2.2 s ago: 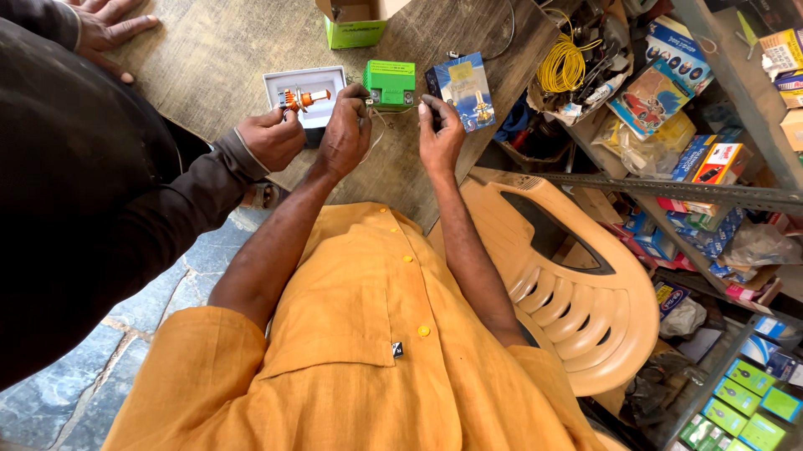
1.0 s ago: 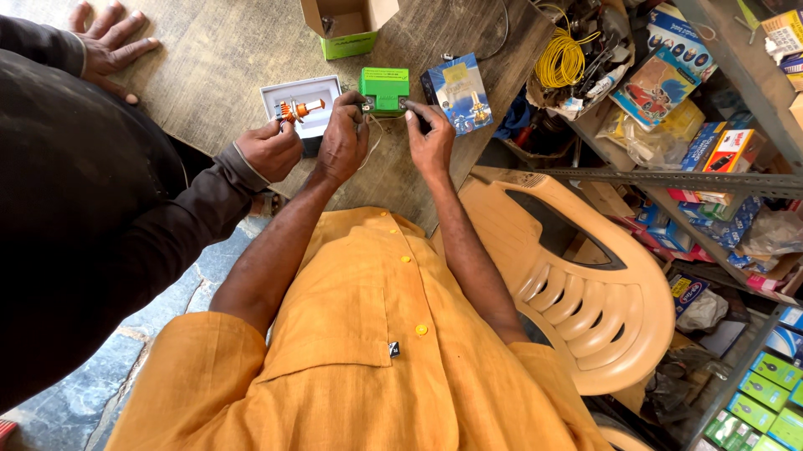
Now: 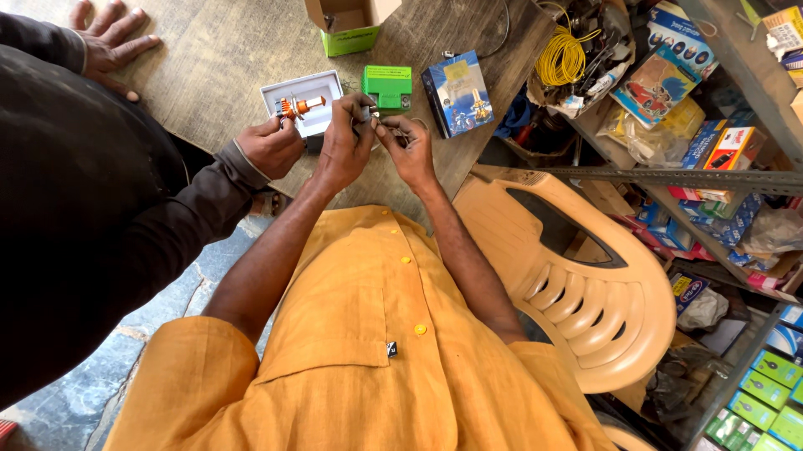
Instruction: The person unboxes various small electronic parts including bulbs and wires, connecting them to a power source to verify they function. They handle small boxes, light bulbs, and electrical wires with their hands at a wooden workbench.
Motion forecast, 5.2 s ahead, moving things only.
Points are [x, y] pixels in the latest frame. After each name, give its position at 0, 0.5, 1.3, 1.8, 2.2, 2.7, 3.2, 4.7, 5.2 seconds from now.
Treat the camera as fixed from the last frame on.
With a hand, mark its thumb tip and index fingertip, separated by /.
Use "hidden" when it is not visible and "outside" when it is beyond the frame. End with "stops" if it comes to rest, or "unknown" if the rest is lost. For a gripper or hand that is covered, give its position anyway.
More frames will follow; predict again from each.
black bulb connector with cable: [366, 114] [360, 114] [364, 110] [359, 108] [347, 106] [355, 111] [363, 123] [357, 108] [371, 111]
thin white wire: [380, 140] [376, 152] [370, 156] [371, 162] [376, 156] [369, 167] [367, 167] [376, 162] [376, 160]
left hand: [372, 121]/[357, 114] [353, 108]/[364, 102] [372, 125]/[369, 97] [366, 121]/[356, 86] [354, 115]/[349, 94] [363, 122]/[356, 100] [372, 139]/[359, 114] [344, 108]/[367, 104] [352, 112]/[361, 106]
right hand: [376, 129]/[377, 126] [393, 119]/[393, 111] [386, 122]/[390, 103] [386, 129]/[389, 114] [398, 124]/[402, 108] [378, 133]/[379, 118] [381, 129]/[383, 114] [390, 128]/[392, 114] [391, 127]/[393, 112]

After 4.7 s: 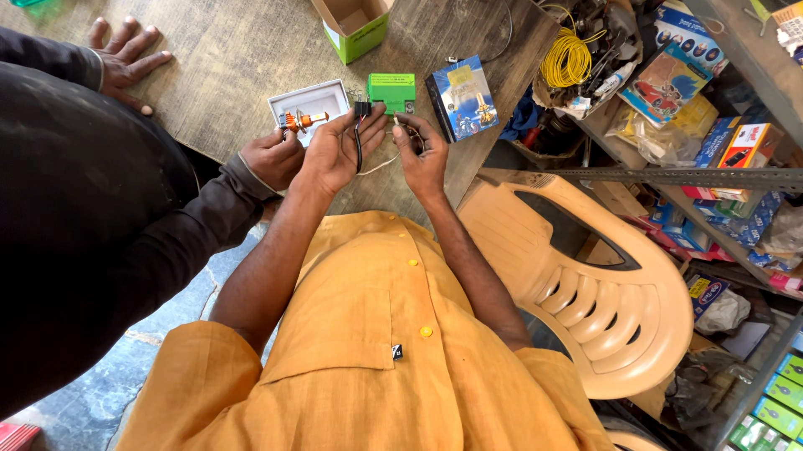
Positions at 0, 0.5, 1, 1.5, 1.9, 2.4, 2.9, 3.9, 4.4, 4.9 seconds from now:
black bulb connector with cable: [363, 110] [377, 114] [379, 126] [387, 133] [390, 130] [392, 130] [392, 133] [383, 132] [384, 128] [389, 127]
thin white wire: [383, 164] [382, 162] [381, 161] [382, 160] [402, 180] [407, 183] [412, 187] [406, 174] [399, 164] [402, 163]
left hand: [350, 110]/[373, 106] [358, 114]/[367, 108] [369, 129]/[363, 105] [373, 149]/[364, 98] [387, 148]/[384, 111] [394, 142]/[395, 117] [397, 145]/[397, 117] [390, 137]/[382, 118] [394, 136]/[378, 111] [397, 140]/[380, 107]
right hand: [396, 130]/[399, 115] [397, 129]/[400, 114] [399, 135]/[407, 115] [398, 134]/[391, 133] [403, 132]/[396, 137] [401, 141]/[401, 128] [412, 149]/[412, 143] [400, 144]/[397, 138] [404, 142]/[397, 138] [410, 144]/[403, 139]

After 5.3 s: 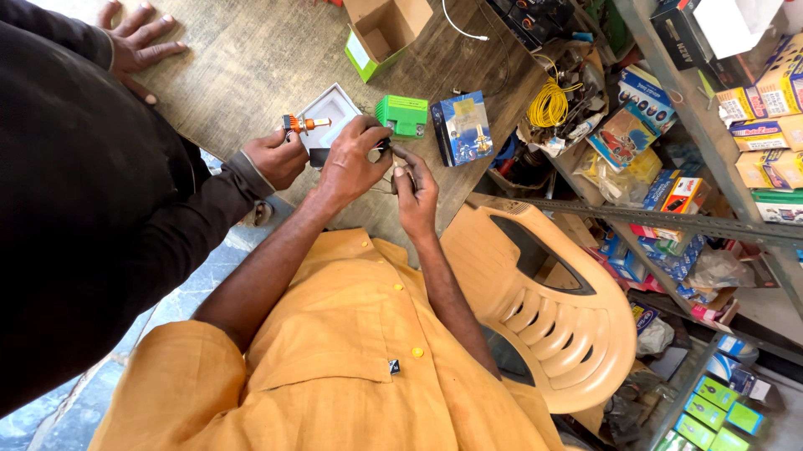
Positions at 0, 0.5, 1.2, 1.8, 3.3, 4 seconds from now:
black bulb connector with cable: [380, 144] [379, 137] [374, 141] [366, 134] [368, 138] [372, 130]
left hand: [388, 153]/[388, 130] [384, 144]/[382, 123] [384, 148]/[381, 132] [373, 146]/[364, 121] [378, 148]/[366, 127] [374, 141]/[370, 115]
right hand: [397, 169]/[397, 147] [402, 157]/[401, 149] [391, 157]/[385, 146] [431, 163]/[419, 167] [408, 152]/[414, 140] [411, 151]/[415, 145]

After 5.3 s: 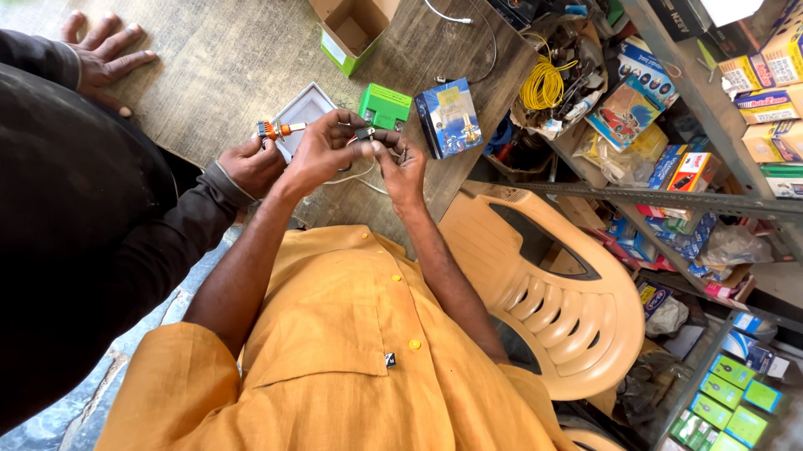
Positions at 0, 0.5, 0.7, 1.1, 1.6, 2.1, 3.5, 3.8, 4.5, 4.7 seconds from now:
black bulb connector with cable: [364, 134] [367, 135] [362, 127] [363, 127] [360, 129] [354, 118] stops
left hand: [365, 141]/[361, 124] [372, 149]/[367, 119] [369, 139]/[361, 115] [370, 134]/[368, 113] [370, 137]/[367, 119] [363, 119]/[358, 112] stops
right hand: [375, 143]/[375, 134] [382, 143]/[380, 133] [383, 143]/[384, 133] [382, 141]/[381, 130] [376, 146]/[375, 132] [448, 139]/[422, 144] [396, 134]/[401, 128] [396, 136]/[400, 126] stops

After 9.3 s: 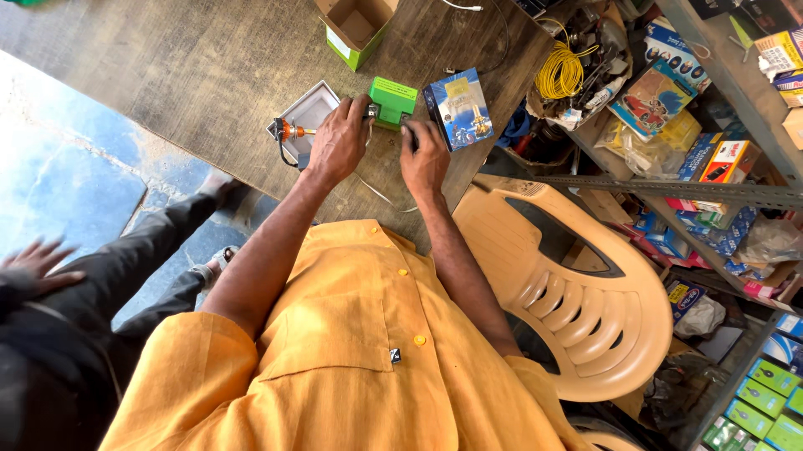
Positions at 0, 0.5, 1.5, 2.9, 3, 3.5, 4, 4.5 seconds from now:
left hand: [370, 122]/[365, 99] [385, 126]/[381, 108] [382, 129]/[376, 103] [378, 127]/[381, 112] stops
right hand: [405, 129]/[406, 121] [384, 138]/[380, 130] [386, 141]/[387, 126] [426, 129]/[426, 121] [421, 129]/[422, 121] [411, 134]/[413, 123] stops

